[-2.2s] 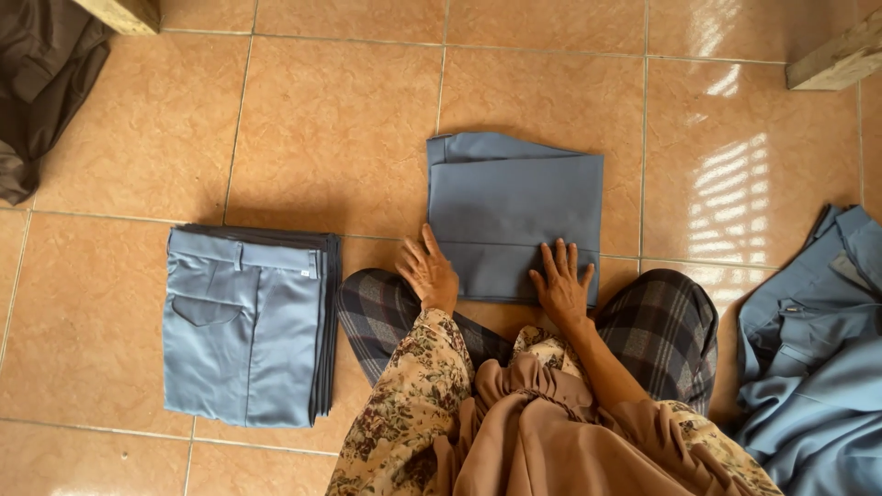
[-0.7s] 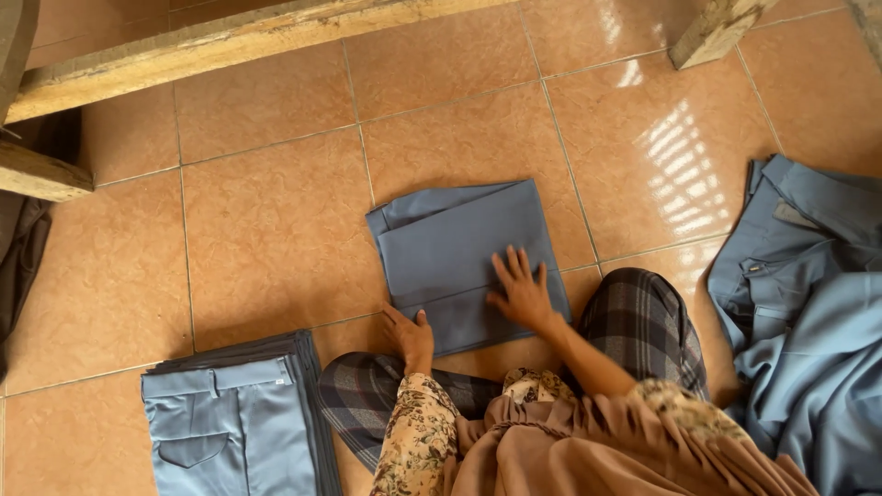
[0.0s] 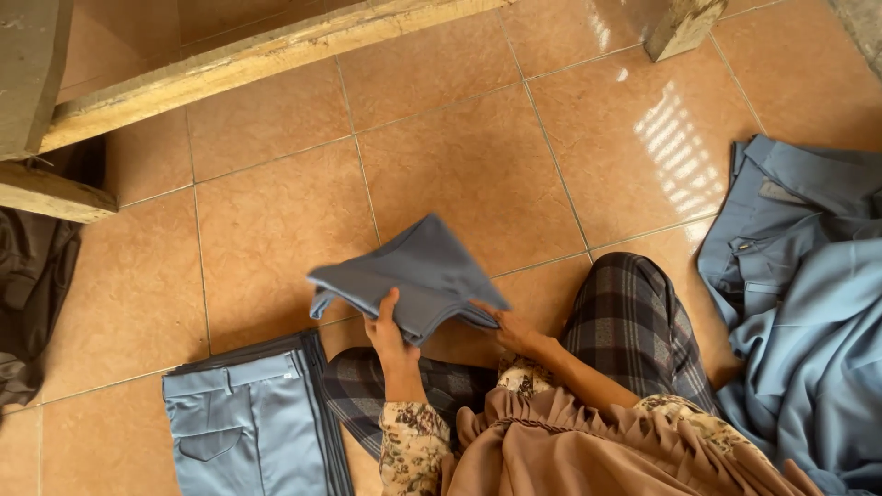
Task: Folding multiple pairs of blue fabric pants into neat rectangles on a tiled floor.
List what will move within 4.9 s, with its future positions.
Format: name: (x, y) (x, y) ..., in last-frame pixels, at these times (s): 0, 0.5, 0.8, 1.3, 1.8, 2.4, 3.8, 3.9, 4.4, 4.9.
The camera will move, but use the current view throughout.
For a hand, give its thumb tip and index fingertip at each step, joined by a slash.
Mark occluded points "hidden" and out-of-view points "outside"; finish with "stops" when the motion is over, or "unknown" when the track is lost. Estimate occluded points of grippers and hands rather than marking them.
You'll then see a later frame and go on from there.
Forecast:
blue fabric pants: (411, 276) (468, 247) (466, 243) (471, 275) (245, 344) (245, 447) (236, 452) (236, 452) (236, 452) hidden
left hand: (398, 285)/(374, 287) (445, 289)/(426, 297) (470, 302)/(449, 307) (441, 317)/(421, 308) (211, 455)/(185, 435) outside (348, 303)/(315, 289) (377, 287)/(348, 269) (508, 265)/(498, 238) (702, 366)/(723, 336)
right hand: (487, 330)/(474, 303) (510, 294)/(513, 305) (505, 290)/(507, 300) (545, 223)/(547, 226) (305, 226)/(304, 201) (286, 363)/(284, 336) (385, 282)/(379, 254) (412, 270)/(408, 242) (542, 260)/(559, 233) (723, 341)/(763, 328)

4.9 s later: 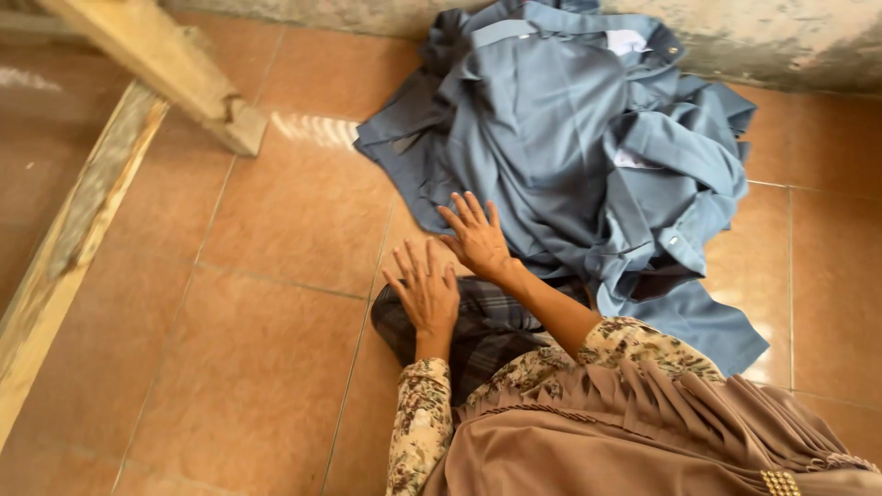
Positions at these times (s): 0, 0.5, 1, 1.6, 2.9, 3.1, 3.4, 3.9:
blue fabric pants: (661, 220) (661, 220) (672, 217) (571, 172) (547, 204) (545, 209) (516, 217) (471, 250)
left hand: (450, 267)/(430, 242) (601, 266)/(609, 233) (524, 272)/(529, 268) (540, 227)/(518, 222) (396, 189)/(373, 138) (396, 197)/(390, 176) (336, 220)/(328, 195) (278, 292)/(259, 257)
right hand: (441, 238)/(440, 208) (667, 149)/(682, 105) (665, 131)/(670, 115) outside (409, 174)/(409, 173) (408, 189)/(402, 180) (477, 200)/(479, 197) (462, 260)/(458, 245)

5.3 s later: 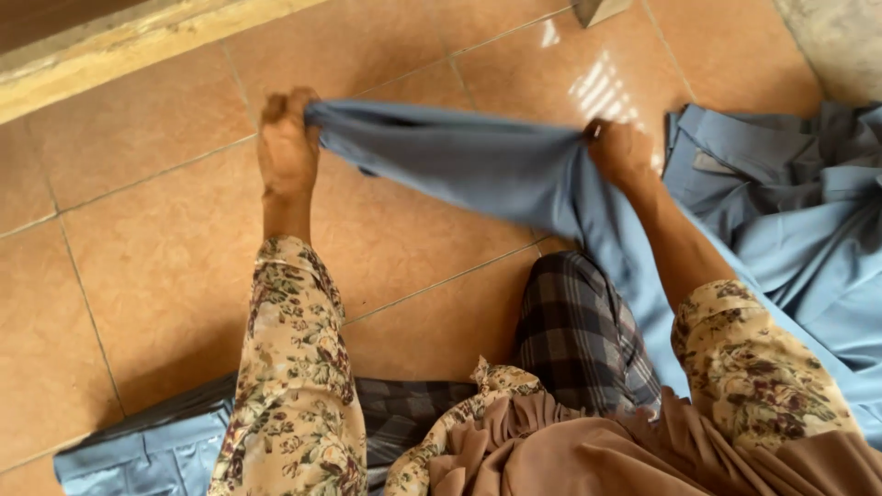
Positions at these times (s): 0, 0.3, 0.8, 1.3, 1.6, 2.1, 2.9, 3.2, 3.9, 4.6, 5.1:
blue fabric pants: (551, 179) (375, 110) (402, 236) (368, 236) (321, 266) (356, 260) (361, 267) (372, 263) (377, 259) (367, 260) (378, 255)
left hand: (311, 128)/(311, 97) (159, 160)/(153, 155) (353, 301)/(359, 328) (310, 261)/(329, 279) (211, 288)/(237, 283) (209, 339)/(229, 356) (383, 295)/(366, 272) (403, 280)/(390, 266) (491, 229)/(495, 227) (380, 294)/(359, 286) (404, 312)/(392, 279)
right hand: (589, 138)/(591, 138) (502, 137)/(498, 119) (422, 274)/(419, 271) (485, 245)/(482, 241) (531, 198)/(532, 200) (523, 238)/(514, 241) (507, 229)/(528, 220) (522, 205)/(528, 190) (509, 173)/(512, 142) (510, 228)/(527, 205) (509, 217)/(511, 196)

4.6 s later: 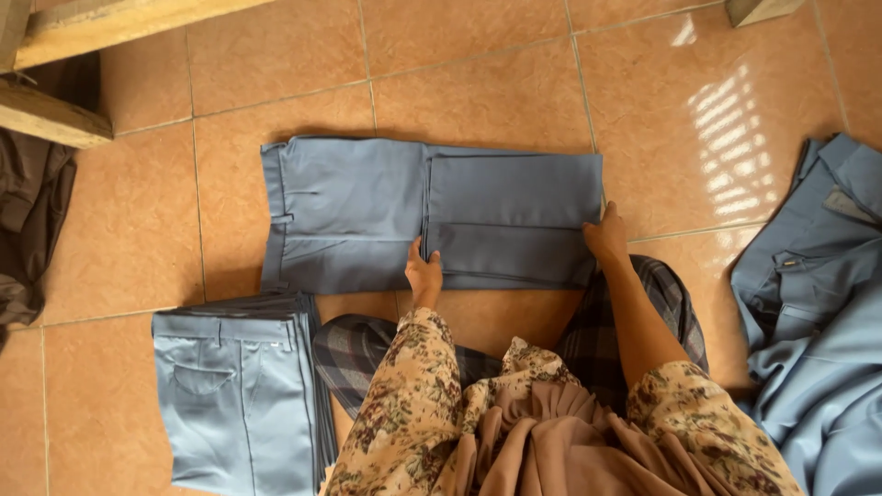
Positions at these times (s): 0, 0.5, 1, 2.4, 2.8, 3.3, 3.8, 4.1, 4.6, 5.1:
blue fabric pants: (433, 216) (449, 215) (461, 227) (482, 228) (452, 240) (439, 236) (458, 237) (456, 243) (456, 241) (461, 246)
left hand: (436, 253)/(418, 239) (455, 276)/(452, 241) (552, 315)/(535, 307) (434, 285)/(409, 289) (417, 284)/(404, 274) (494, 217)/(480, 192) (490, 308)/(494, 329) (490, 311)/(492, 329) (491, 310)/(486, 325) (480, 307)/(463, 306)
right hand: (586, 224)/(612, 205) (599, 214)/(606, 192) (470, 219)/(488, 180) (488, 315)/(497, 261) (502, 312)/(492, 262) (499, 300)/(503, 283) (521, 264)/(542, 244) (519, 238)/(531, 238) (533, 236)/(540, 236) (523, 229)/(532, 229)

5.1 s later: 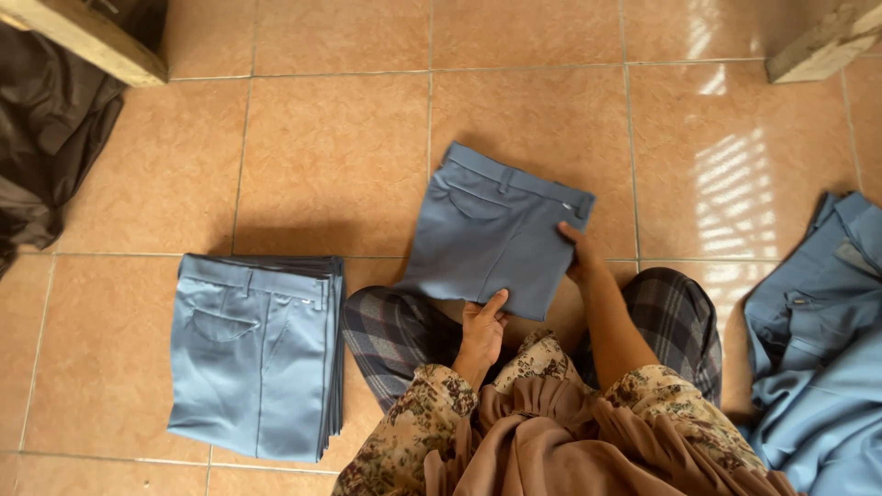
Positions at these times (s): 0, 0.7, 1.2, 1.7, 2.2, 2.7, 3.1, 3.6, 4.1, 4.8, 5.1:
blue fabric pants: (496, 231) (265, 296) (139, 409) (136, 393) (383, 282) stops
blue fabric pants: (834, 406) (834, 406) (834, 406) (834, 406) (834, 406) (834, 406) (834, 406) (834, 406) (834, 406) (834, 406) outside
left hand: (510, 289)/(492, 287) (308, 318)/(290, 292) (285, 437)/(266, 435) (242, 434)/(201, 452) (287, 338)/(252, 328) (369, 273)/(342, 250) (444, 242)/(427, 217) (522, 224)/(514, 196) (704, 267)/(710, 235) (781, 443)/(799, 419) (817, 418)/(821, 398)
right hand: (559, 223)/(566, 226) (426, 152)/(425, 140) (327, 297)/(341, 274) (328, 287)/(332, 256) (306, 319)/(288, 290) (385, 253)/(382, 221) (470, 229)/(479, 198) (549, 219)/(569, 191) (721, 270)/(761, 255) outside outside

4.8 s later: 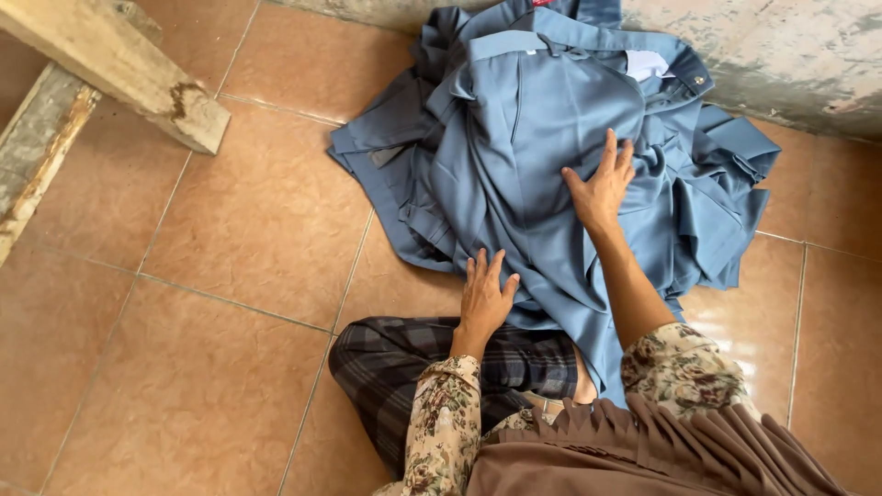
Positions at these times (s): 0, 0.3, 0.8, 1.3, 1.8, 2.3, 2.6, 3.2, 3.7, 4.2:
blue fabric pants: (551, 165) (546, 187) (475, 239) (449, 255) (417, 263) (409, 326) (396, 333) (392, 333) (355, 353) (312, 398)
left hand: (516, 278)/(501, 252) (489, 258)/(479, 241) (419, 233)/(394, 213) (371, 273)/(343, 270) (310, 289)/(307, 287) (273, 424)/(272, 421) (289, 419)/(293, 414) (279, 393)/(304, 383) (144, 453)/(173, 456) outside
right hand: (565, 175)/(609, 133) (559, 208)/(572, 157) (498, 315)/(478, 285) (472, 147)/(480, 129) (383, 133)/(388, 121) (317, 428)/(288, 427) (282, 390)/(256, 389) (332, 420)/(302, 405) (313, 404)/(270, 397) (320, 479)/(275, 484)

